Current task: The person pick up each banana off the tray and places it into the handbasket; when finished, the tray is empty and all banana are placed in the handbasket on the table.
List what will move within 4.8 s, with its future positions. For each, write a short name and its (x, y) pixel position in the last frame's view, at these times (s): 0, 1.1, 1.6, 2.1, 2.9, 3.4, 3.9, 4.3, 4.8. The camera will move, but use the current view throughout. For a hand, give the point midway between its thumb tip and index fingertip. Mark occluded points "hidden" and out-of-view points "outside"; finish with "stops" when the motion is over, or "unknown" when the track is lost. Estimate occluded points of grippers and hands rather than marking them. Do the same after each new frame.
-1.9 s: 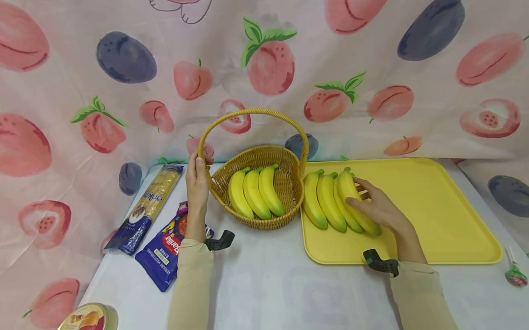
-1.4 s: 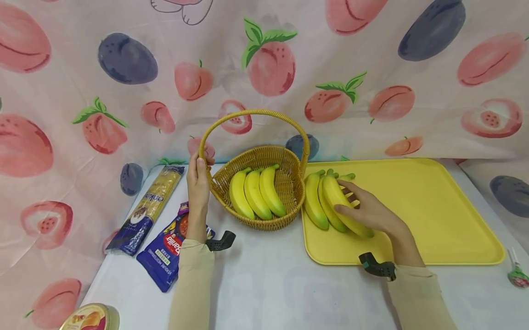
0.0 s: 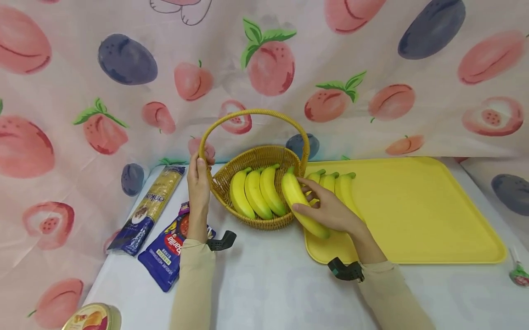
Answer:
yellow banana: (298, 204) (273, 187) (257, 184) (250, 186) (239, 192) (231, 195) stops
right hand: (295, 192) (272, 167) (257, 164) (249, 168) (240, 177) (235, 179) (245, 178) (261, 180) (286, 183)

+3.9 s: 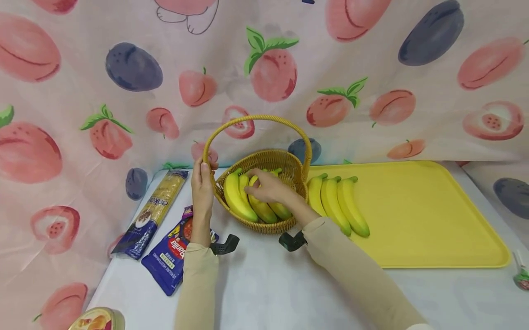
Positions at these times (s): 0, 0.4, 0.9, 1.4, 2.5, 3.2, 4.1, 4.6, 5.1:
yellow banana: (349, 207) (349, 207) (349, 207) (349, 207) (349, 207) (348, 206) (347, 203) (343, 202) (333, 205)
right hand: (248, 182) (263, 183) (288, 187) (317, 187) (349, 190) (348, 195) (347, 192) (342, 192) (332, 200)

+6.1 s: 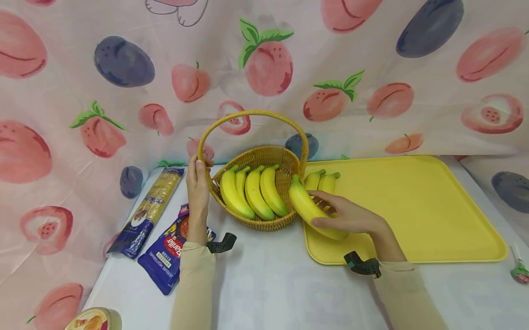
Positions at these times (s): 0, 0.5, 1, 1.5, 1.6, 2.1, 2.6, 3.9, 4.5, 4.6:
yellow banana: (309, 210) (294, 196) (283, 193) (271, 187) (268, 185) (258, 183) (250, 189) stops
right hand: (309, 207) (294, 188) (282, 181) (268, 173) (266, 172) (256, 172) (250, 176) (261, 174) (279, 176) (282, 178)

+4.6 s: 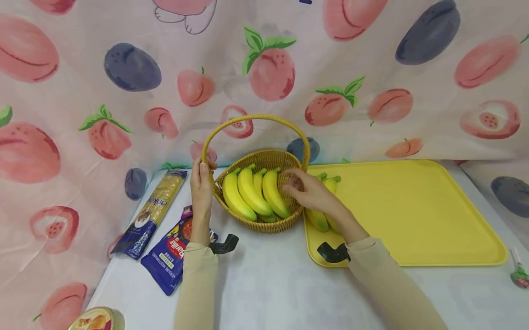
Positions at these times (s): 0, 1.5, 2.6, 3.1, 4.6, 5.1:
yellow banana: (330, 187) (330, 187) (333, 204) (333, 202) (305, 198) (293, 196)
right hand: (284, 181) (330, 192) (334, 193) (335, 193) (312, 202) (296, 191)

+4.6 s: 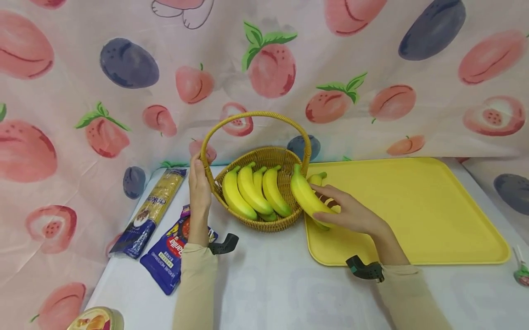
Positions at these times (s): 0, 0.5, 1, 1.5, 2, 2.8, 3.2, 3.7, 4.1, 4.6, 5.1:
yellow banana: (307, 198) (296, 195) (282, 183) (273, 178) (268, 179) (263, 183) stops
right hand: (313, 200) (297, 190) (282, 174) (272, 168) (267, 167) (262, 171) (262, 173) (270, 171) (277, 176) (296, 183) (312, 183)

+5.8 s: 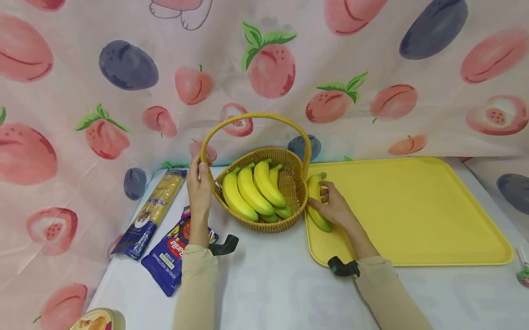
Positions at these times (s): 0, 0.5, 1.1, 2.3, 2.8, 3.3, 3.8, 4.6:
yellow banana: (315, 203) (317, 203) (320, 201) (320, 206) (311, 209) (297, 198) (287, 186) (278, 176)
right hand: (316, 190) (320, 190) (324, 188) (323, 198) (314, 203) (302, 194) (289, 179) (278, 167)

